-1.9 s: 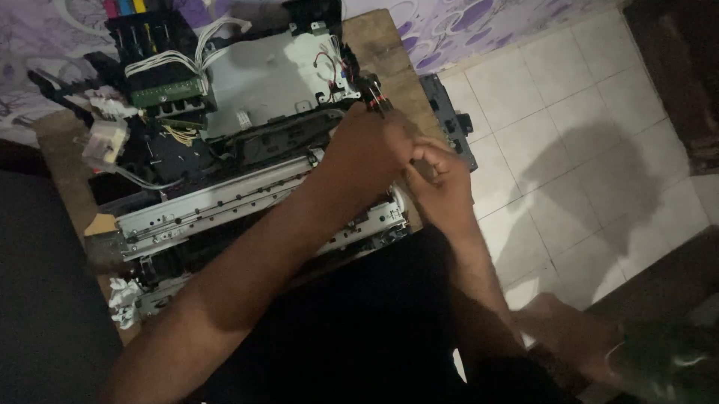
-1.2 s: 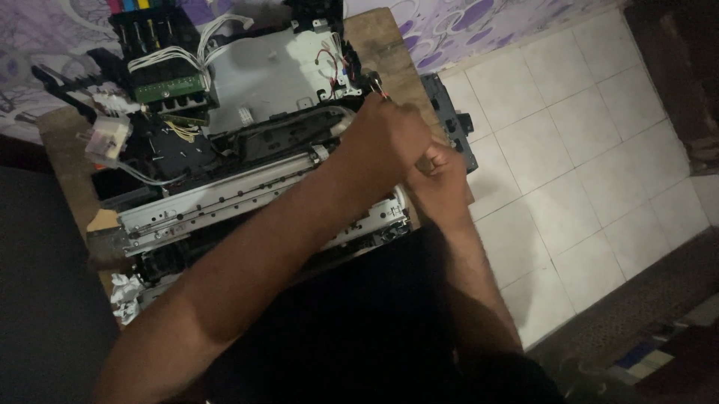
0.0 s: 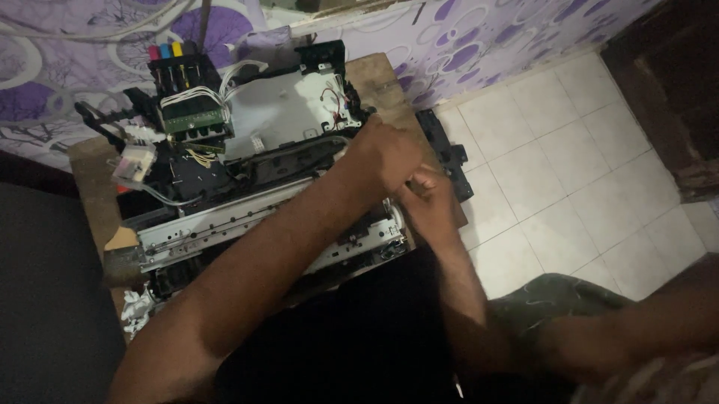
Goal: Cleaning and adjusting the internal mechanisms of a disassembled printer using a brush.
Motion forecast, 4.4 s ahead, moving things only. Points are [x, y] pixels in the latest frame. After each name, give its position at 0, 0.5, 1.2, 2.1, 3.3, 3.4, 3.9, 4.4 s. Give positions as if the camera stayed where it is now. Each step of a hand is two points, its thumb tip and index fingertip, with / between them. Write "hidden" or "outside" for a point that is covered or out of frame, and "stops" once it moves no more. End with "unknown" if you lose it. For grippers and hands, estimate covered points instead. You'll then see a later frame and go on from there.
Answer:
thin translucent encoder strip: hidden hidden hidden hidden [289, 204] [286, 202] [254, 216] [270, 215]
left hand: [421, 151]/[397, 168] [425, 164]/[397, 167] [414, 182]/[387, 166] [362, 183]/[373, 158] [222, 233]/[228, 235] [208, 234]/[214, 236] [178, 233]/[172, 226] [144, 251]/[138, 251]
right hand: [393, 178]/[395, 187] [387, 179]/[390, 184] [391, 181]/[393, 179] [393, 182]/[394, 175] [406, 183]/[410, 172] [406, 185]/[408, 174] [302, 224]/[296, 208] [188, 242]/[171, 237]

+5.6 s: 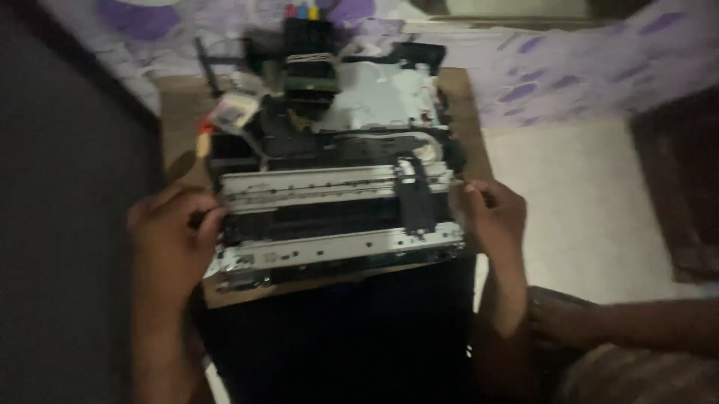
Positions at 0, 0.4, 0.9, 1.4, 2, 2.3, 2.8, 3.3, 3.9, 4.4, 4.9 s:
thin translucent encoder strip: [339, 191] [344, 190] [346, 190] [347, 189] [343, 189] [344, 189] [344, 189] [348, 195] [343, 202] [346, 202] [316, 200]
left hand: [220, 211]/[216, 213] [213, 212]/[213, 215] [212, 207]/[214, 204] [215, 205]/[217, 207] [212, 201]/[213, 211] [213, 202]/[215, 206] [212, 200]/[214, 205] [210, 236]/[220, 224] [193, 255]/[200, 235] [206, 254]/[214, 236] [196, 236]/[200, 219]
right hand: [470, 190]/[464, 189] [464, 188]/[460, 184] [462, 190]/[459, 185] [462, 190]/[456, 184] [460, 190]/[454, 192] [461, 191]/[455, 189] [458, 188]/[455, 183] [462, 191]/[457, 185] [462, 191]/[458, 190] [468, 192]/[469, 186] [366, 212]/[360, 198]

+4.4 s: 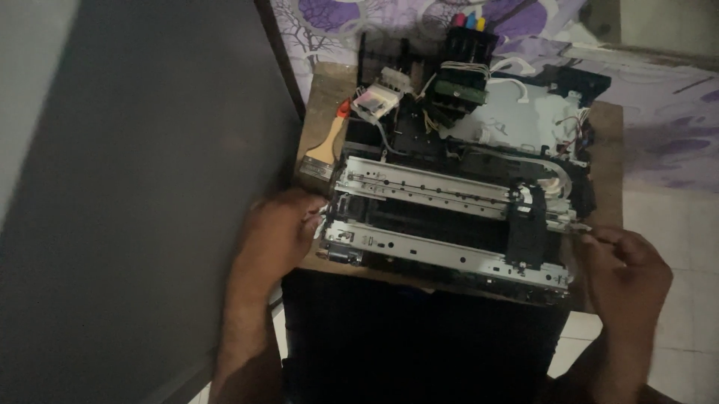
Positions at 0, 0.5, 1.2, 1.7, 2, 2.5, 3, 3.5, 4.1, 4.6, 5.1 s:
thin translucent encoder strip: [452, 213] [426, 203] [404, 199] [400, 198] [401, 198] [403, 196] [460, 206] [458, 207] stops
left hand: [316, 222]/[327, 209] [320, 204]/[327, 191] [299, 198]/[303, 185] [322, 196]/[321, 182] [343, 203]/[341, 189] [352, 197]/[350, 192] [343, 195]/[344, 202] [347, 191]/[339, 205] [336, 185]/[336, 190] [337, 185]/[337, 190] [338, 184]/[339, 184]
right hand: [588, 241]/[591, 235] [467, 229]/[466, 213] [438, 219]/[442, 218] [420, 213]/[416, 206] [419, 212]/[415, 206] [419, 210]/[418, 208] [602, 224]/[605, 221] [600, 228]/[591, 234] [587, 227]/[582, 233] [582, 227]/[577, 228] [579, 228]/[577, 232]

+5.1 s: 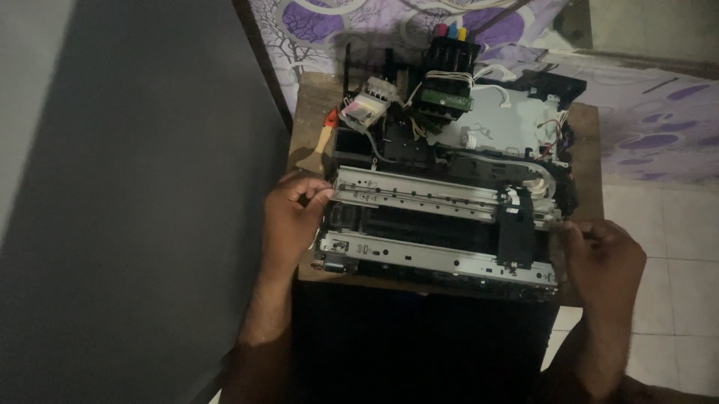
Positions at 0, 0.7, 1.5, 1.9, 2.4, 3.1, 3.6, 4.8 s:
right hand: [567, 225]/[565, 229] [566, 225]/[565, 228] [567, 228]/[565, 230] [566, 228]/[563, 232] [564, 229]/[561, 231] [565, 231]/[564, 229] [560, 238]/[564, 233] [559, 245]/[565, 231]

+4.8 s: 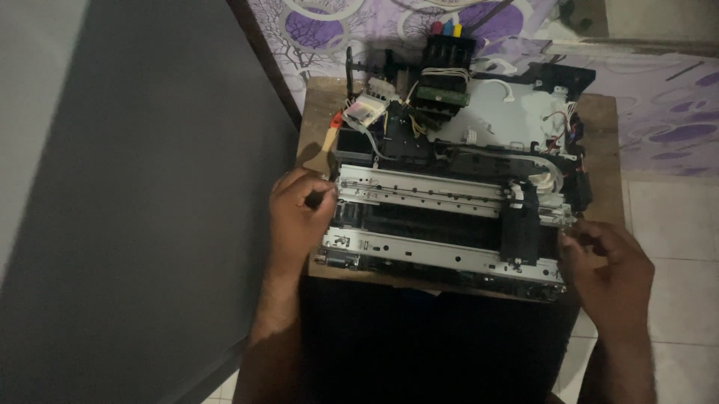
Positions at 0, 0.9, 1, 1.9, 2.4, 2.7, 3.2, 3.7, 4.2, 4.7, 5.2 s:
crumpled white tissue: [314, 232] [314, 232] [314, 232] [314, 232] [314, 232] [314, 232] [314, 232] [314, 232] [314, 232] [314, 232] [306, 219]
bunch of red and black screwdrivers: [583, 185] [583, 185] [583, 185] [583, 185] [583, 185] [583, 185] [583, 185] [583, 185] [598, 210] [655, 272] [604, 297]
left hand: [331, 189]/[331, 196] [328, 192]/[330, 194] [328, 189]/[330, 191] [329, 189]/[335, 187] [284, 219]/[285, 196] [283, 260]/[284, 228] [320, 269]/[319, 228] [342, 274]/[323, 221] [358, 268]/[309, 206] [350, 267]/[325, 231] [332, 259]/[328, 233]
right hand: [568, 242]/[574, 227] [565, 241]/[573, 227] [565, 242]/[573, 228] [575, 237]/[579, 228] [634, 265]/[653, 236] [603, 284]/[611, 248] [579, 221]/[583, 214] [582, 231]/[595, 213] [574, 217]/[598, 206] [634, 293]/[634, 277] [583, 318]/[590, 307]

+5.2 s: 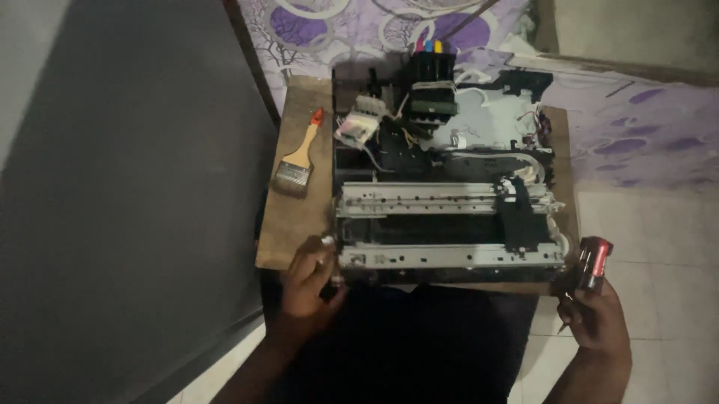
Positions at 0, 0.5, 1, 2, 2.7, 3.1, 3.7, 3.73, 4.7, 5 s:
disassembled printer: [444, 180] [444, 184] [443, 178] [440, 217] [430, 205] [423, 188] stops
crumpled white tissue: [327, 241] [305, 216] [310, 89] [318, 259] [329, 333] [332, 325] [303, 249] [309, 244] [315, 231] [315, 231]
bunch of red and black screwdrivers: [590, 269] [594, 276] [646, 294] [628, 214] [567, 115] [541, 97] [543, 183] [544, 185] [533, 191] [536, 194]
left hand: [344, 278]/[338, 252] [298, 227]/[304, 216] [317, 78]/[316, 52] [313, 243]/[313, 220] [334, 309]/[327, 295] [338, 307]/[332, 292] [309, 244]/[298, 228] [314, 243]/[303, 226] [318, 194]/[299, 172] [292, 177]/[281, 168]
right hand: [577, 292]/[580, 280] [563, 279]/[574, 277] [617, 296]/[613, 285] [605, 223]/[577, 219] [553, 135]/[552, 135] [526, 115]/[524, 96] [535, 196]/[547, 191] [534, 199]/[547, 192] [540, 212]/[554, 205] [536, 214]/[555, 204]

